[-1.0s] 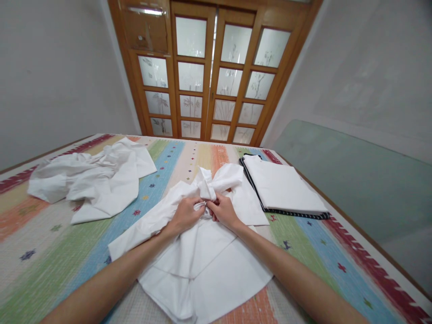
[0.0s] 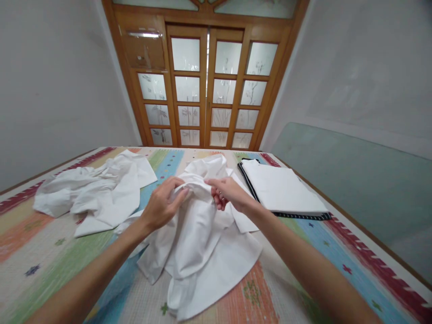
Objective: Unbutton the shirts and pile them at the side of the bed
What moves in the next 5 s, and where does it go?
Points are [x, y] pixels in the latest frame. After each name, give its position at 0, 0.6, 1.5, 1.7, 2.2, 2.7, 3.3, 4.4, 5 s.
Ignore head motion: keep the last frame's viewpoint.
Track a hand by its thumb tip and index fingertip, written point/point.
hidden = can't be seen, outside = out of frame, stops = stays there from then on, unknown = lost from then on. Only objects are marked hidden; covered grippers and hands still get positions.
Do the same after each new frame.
white button-up shirt: [201, 234] [200, 235] [200, 197] [195, 206] [191, 217] [187, 212] stops
left hand: [186, 189]/[186, 191] [211, 219]/[213, 208] unknown
right hand: [207, 179]/[214, 190] [210, 190]/[211, 199] [245, 172]/[243, 173] [236, 175]/[236, 179] [217, 195]/[217, 203] [211, 205]/[211, 215] [204, 211]/[209, 221] [204, 205]/[209, 218] [205, 205]/[210, 219]

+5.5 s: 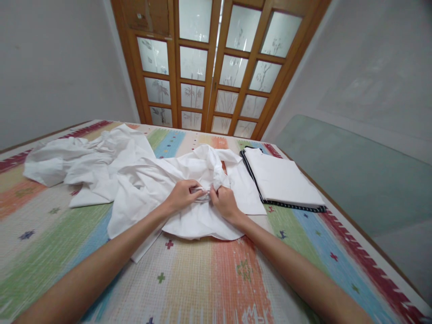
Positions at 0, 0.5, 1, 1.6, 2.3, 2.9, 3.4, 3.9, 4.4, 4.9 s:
white button-up shirt: [182, 191] [190, 186] [189, 196] [186, 195] [183, 193] [184, 192] [183, 194] [199, 202] [190, 211] [188, 229]
left hand: [205, 191]/[202, 193] [192, 169]/[187, 175] [200, 189]/[205, 189] [212, 205]/[207, 207] [208, 208]/[206, 213] [209, 210]/[206, 215] [209, 214]/[203, 219] [162, 197]/[155, 193] [174, 210]/[156, 170] [171, 219]/[180, 194]
right hand: [210, 188]/[211, 195] [243, 165]/[242, 178] [208, 194]/[214, 204] [218, 199]/[222, 217] [209, 206]/[216, 220] [207, 207]/[215, 220] [210, 211]/[214, 219] [272, 175]/[270, 177] [199, 176]/[197, 169] [176, 214]/[170, 205]

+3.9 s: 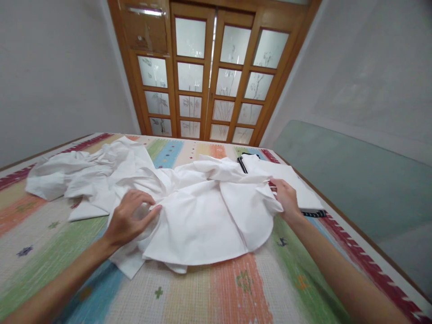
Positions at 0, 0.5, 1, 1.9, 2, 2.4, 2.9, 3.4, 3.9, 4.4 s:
white button-up shirt: [196, 212] [190, 223] [189, 251] [56, 155] [66, 168] [68, 169] [64, 173] stops
white button-up shirt: [286, 180] [286, 180] [286, 180] [286, 180] [286, 180] [286, 180] [285, 183] [266, 170] [227, 194] [222, 213]
left hand: [160, 207]/[153, 204] [173, 220]/[155, 181] [169, 230]/[178, 204] [102, 157]/[50, 141] [112, 170]/[75, 159] [114, 179]/[88, 167] [138, 185]/[130, 186] [151, 191]/[149, 185] [165, 184]/[163, 179] [178, 194]/[181, 186]
right hand: [268, 181]/[267, 183] [197, 185]/[195, 178] [174, 225]/[168, 215] [198, 210]/[194, 206] [204, 210]/[200, 208] [248, 192]/[249, 183] [268, 186]/[263, 180] [278, 164]/[271, 157] [258, 164]/[257, 161] unknown

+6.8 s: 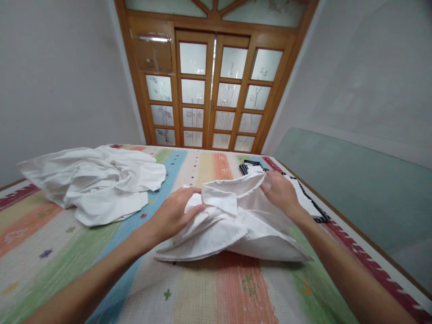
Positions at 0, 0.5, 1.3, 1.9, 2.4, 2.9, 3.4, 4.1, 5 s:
white button-up shirt: [228, 223] [225, 227] [211, 221] [200, 191] [210, 209] [212, 209] [211, 216] [212, 219] [212, 220]
left hand: [204, 207]/[204, 197] [214, 210]/[211, 213] [169, 145]/[163, 139] [114, 140]/[101, 129] [148, 181]/[158, 164] [174, 190]/[174, 186] [175, 190]/[173, 191] [195, 202]/[198, 202] [200, 196]/[201, 199]
right hand: [262, 180]/[263, 178] [224, 219]/[235, 225] [239, 228]/[255, 232] [277, 157]/[287, 159] [250, 199]/[249, 196] [198, 225]/[191, 213] [193, 210]/[192, 212] [195, 200]/[200, 205] [204, 194]/[206, 202]

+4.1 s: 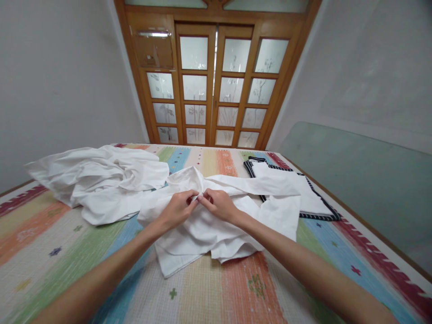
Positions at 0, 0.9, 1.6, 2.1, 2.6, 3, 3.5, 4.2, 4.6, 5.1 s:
white button-up shirt: [216, 218] [216, 218] [216, 219] [217, 219] [216, 219] [216, 219] [214, 205] [214, 207] stops
left hand: [199, 200]/[202, 200] [203, 195]/[204, 197] [202, 194]/[203, 199] [202, 194]/[202, 198] [203, 198]/[204, 200] [203, 195]/[203, 194] [183, 166]/[179, 168] [184, 174]/[183, 177] [197, 184]/[199, 182] [199, 184]/[198, 189]
right hand: [198, 198]/[204, 203] [208, 192]/[210, 200] [206, 196]/[207, 202] [204, 195]/[208, 202] [203, 194]/[206, 198] [208, 185]/[210, 192] [229, 157]/[226, 168] [209, 176]/[209, 186] [202, 180]/[204, 193] [202, 178]/[207, 186]

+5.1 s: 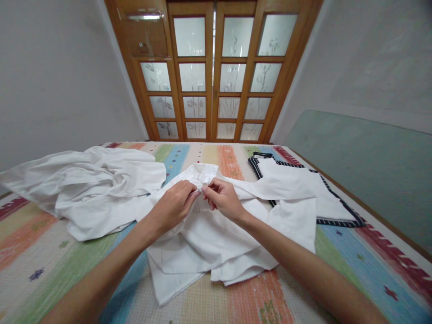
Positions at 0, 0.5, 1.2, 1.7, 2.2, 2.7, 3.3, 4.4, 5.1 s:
white button-up shirt: [216, 225] [217, 225] [217, 225] [219, 226] [221, 222] [226, 225] [224, 232] stops
left hand: [197, 193]/[196, 199] [201, 192]/[199, 198] [200, 196]/[199, 201] [200, 197]/[195, 206] [189, 182]/[183, 185] [186, 180]/[183, 182] [204, 198]/[203, 199] [203, 193]/[205, 200] [202, 194]/[207, 198]
right hand: [200, 187]/[207, 195] [202, 187]/[206, 196] [201, 190]/[207, 198] [200, 189]/[211, 199] [233, 162]/[235, 168] [211, 172]/[216, 191] [208, 189]/[211, 198] [206, 190]/[207, 194] [206, 195]/[208, 197]

